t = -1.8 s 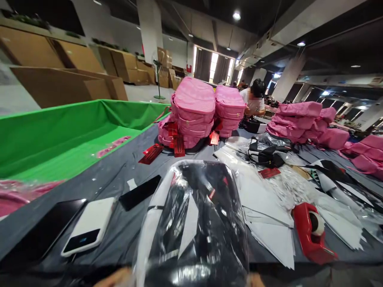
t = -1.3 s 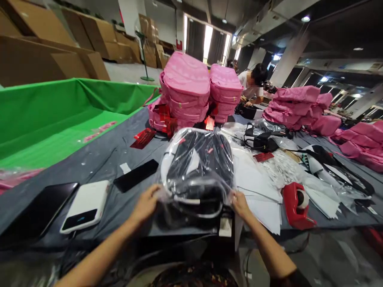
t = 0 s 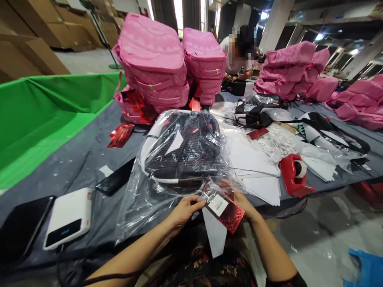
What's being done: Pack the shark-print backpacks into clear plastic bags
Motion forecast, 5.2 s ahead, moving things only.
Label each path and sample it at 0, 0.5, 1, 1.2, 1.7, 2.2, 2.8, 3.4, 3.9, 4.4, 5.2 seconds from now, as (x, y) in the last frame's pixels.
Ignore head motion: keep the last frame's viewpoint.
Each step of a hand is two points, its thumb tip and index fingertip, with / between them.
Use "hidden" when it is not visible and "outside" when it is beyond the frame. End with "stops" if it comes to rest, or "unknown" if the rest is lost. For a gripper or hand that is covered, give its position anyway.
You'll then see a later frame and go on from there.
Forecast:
clear plastic bag: (175, 175) (175, 175) (175, 175) (175, 175) (179, 171) (186, 161) (184, 175) (195, 175) (189, 178) (192, 176) (191, 175)
left hand: (209, 201)/(200, 208) (213, 205)/(210, 206) (218, 214)/(215, 216) (229, 210)/(233, 212) (226, 213)/(229, 213) (236, 155)/(235, 153) (211, 224)/(225, 210) (180, 233)/(193, 228) (115, 247)/(119, 230) (121, 225)/(131, 225) (111, 241)/(128, 226)
right hand: (219, 198)/(217, 184) (230, 214)/(236, 218) (234, 214)/(237, 218) (235, 227)/(234, 227) (231, 185)/(228, 178) (241, 170)/(232, 162) (245, 207)/(244, 210) (256, 201)/(264, 199) (256, 204)/(259, 206) (253, 192)/(256, 198) (256, 205)/(255, 198)

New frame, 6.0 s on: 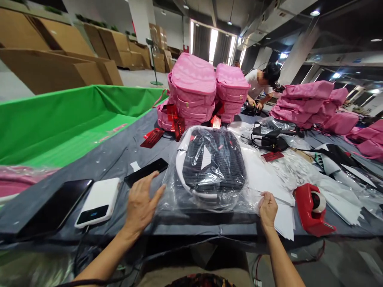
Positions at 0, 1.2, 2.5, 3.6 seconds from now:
clear plastic bag: (211, 175) (214, 170) (210, 167) (210, 169)
left hand: (167, 185)/(163, 175) (212, 187)/(204, 195) (212, 187)/(204, 195) (203, 187)/(200, 189)
right hand: (266, 191)/(261, 196) (270, 191)/(264, 197) (286, 208)/(284, 221) (219, 190)/(229, 188)

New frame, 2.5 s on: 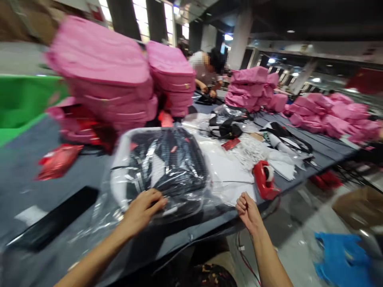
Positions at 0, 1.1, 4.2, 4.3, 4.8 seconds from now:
left hand: (166, 199)/(160, 210) (154, 203)/(152, 207) unknown
right hand: (244, 188)/(244, 199) (179, 196)/(191, 190) (242, 209)/(243, 213) (217, 245)/(221, 236) (147, 203)/(152, 196)

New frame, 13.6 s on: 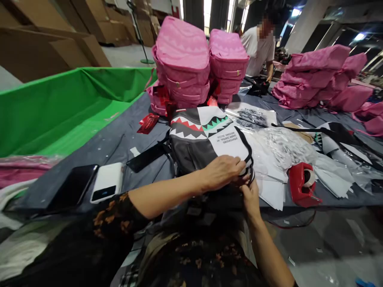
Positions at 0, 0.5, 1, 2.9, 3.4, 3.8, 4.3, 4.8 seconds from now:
black and white shark-print backpack: (208, 143) (205, 129) (205, 154) hidden (187, 148) (188, 155) stops
clear plastic bag: (262, 158) (254, 51) (205, 146) (278, 129) (255, 140) (258, 157) stops
right hand: (238, 185)/(240, 180) (163, 161)/(161, 160) (210, 208)/(204, 207) (297, 141)/(290, 137) (246, 156)/(242, 155) (257, 175)/(257, 177) (261, 185)/(266, 185) (273, 178)/(274, 182)

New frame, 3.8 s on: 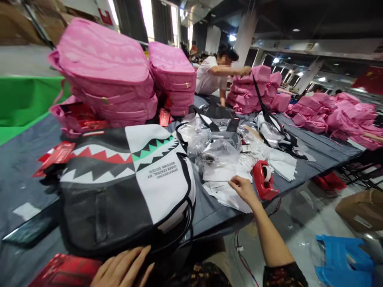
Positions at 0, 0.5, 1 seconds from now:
right hand: (224, 183)/(225, 185) (230, 191)/(236, 189) (239, 181)/(241, 184)

